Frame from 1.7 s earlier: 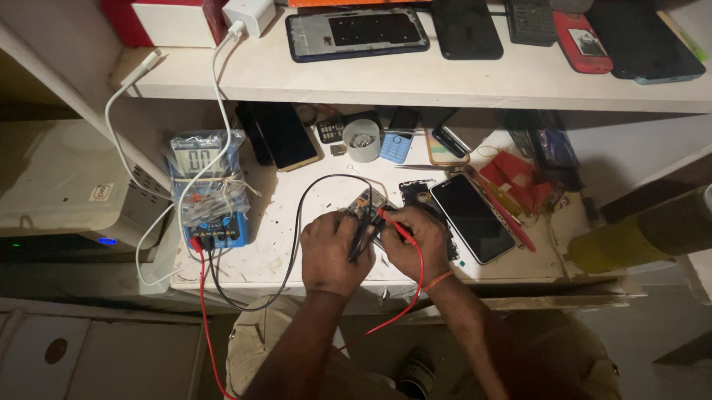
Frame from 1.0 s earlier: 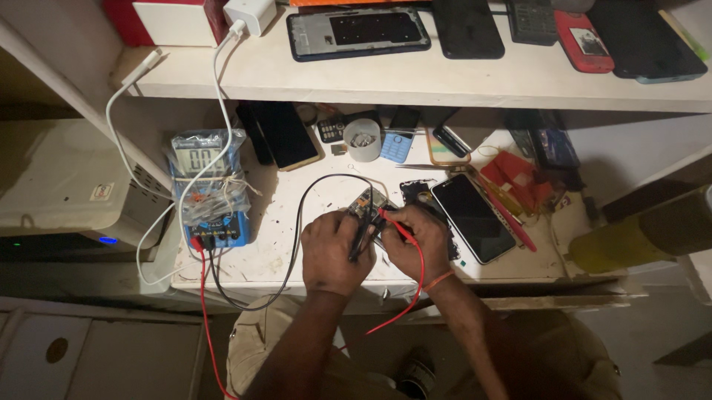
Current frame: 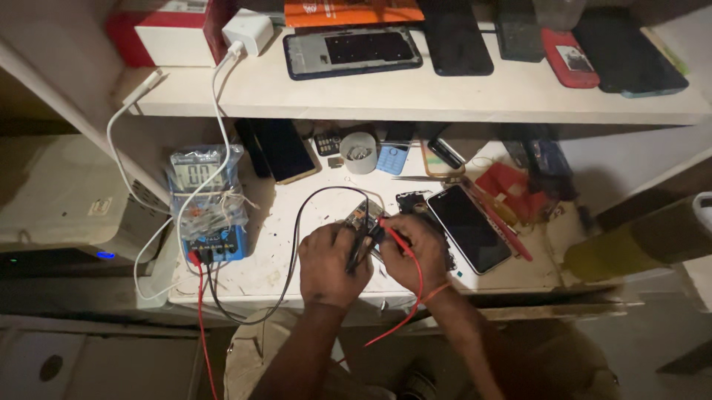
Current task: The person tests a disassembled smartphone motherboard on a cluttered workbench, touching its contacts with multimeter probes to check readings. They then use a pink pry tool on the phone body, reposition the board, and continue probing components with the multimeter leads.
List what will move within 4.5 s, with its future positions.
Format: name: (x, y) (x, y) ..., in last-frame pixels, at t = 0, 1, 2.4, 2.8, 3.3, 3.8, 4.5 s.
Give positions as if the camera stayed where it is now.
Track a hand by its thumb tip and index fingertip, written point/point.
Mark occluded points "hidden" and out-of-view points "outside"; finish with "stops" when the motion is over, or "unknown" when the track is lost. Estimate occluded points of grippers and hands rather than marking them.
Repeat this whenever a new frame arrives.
red multimeter probe: (396, 238) (412, 232) (401, 233) stops
left hand: (366, 243)/(353, 231) (385, 235)/(371, 228) (376, 236)/(360, 228) (377, 237)/(359, 228) (377, 236)/(360, 227) (376, 237)/(359, 225) (377, 238)/(365, 227)
right hand: (388, 238)/(387, 223) (403, 232)/(407, 222) (392, 234)/(393, 223) stops

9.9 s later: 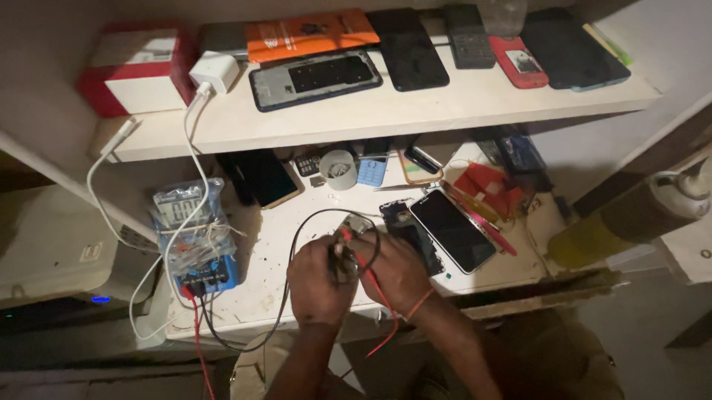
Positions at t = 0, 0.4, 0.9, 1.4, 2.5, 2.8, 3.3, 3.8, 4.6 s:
black multimeter probe: (337, 262) (337, 273) (309, 265) (307, 263) hidden hidden (275, 262) (271, 251) (271, 251)
red multimeter probe: (359, 258) (350, 272) (321, 262) (319, 262) (338, 275) (320, 269) (291, 260) (290, 245) (290, 245)
opened smartphone with exposed motherboard: (366, 246) (359, 248) (358, 250) (360, 243) (363, 257) (361, 264) (366, 268) (368, 263) (369, 261)
left hand: (347, 258)/(332, 239) (343, 271)/(340, 245) (319, 260)/(304, 255) (313, 264)/(302, 251) (344, 299)/(341, 279) (316, 288)/(309, 280) (348, 289)/(338, 269) (351, 270)/(332, 252) (348, 265)/(330, 249)
right hand: (360, 261)/(350, 244) (348, 261)/(353, 257) (361, 277)/(355, 261) (378, 254)/(366, 246) (364, 273)/(359, 247) (353, 288)/(359, 250) (357, 264)/(369, 238) (384, 270)/(383, 253) (464, 226)/(465, 219)

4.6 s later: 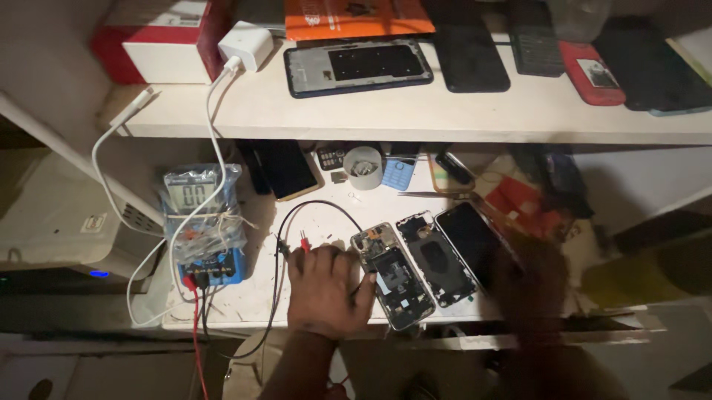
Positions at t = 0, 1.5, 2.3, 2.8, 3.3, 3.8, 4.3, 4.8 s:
pink pry tool: hidden (505, 231) (505, 230) (506, 227) (546, 223) (437, 256) (398, 259) (398, 262)
left hand: (369, 280)/(349, 257) (366, 277)/(348, 231) (371, 280)/(343, 237) (374, 283)/(339, 243) (376, 282)/(342, 241) stops
right hand: (502, 251)/(504, 244) (514, 253)/(514, 246) (520, 254)/(525, 257) (513, 253)/(516, 249) (533, 253)/(543, 244) (458, 290)/(456, 275) (418, 314)/(405, 274) (425, 313)/(407, 273)

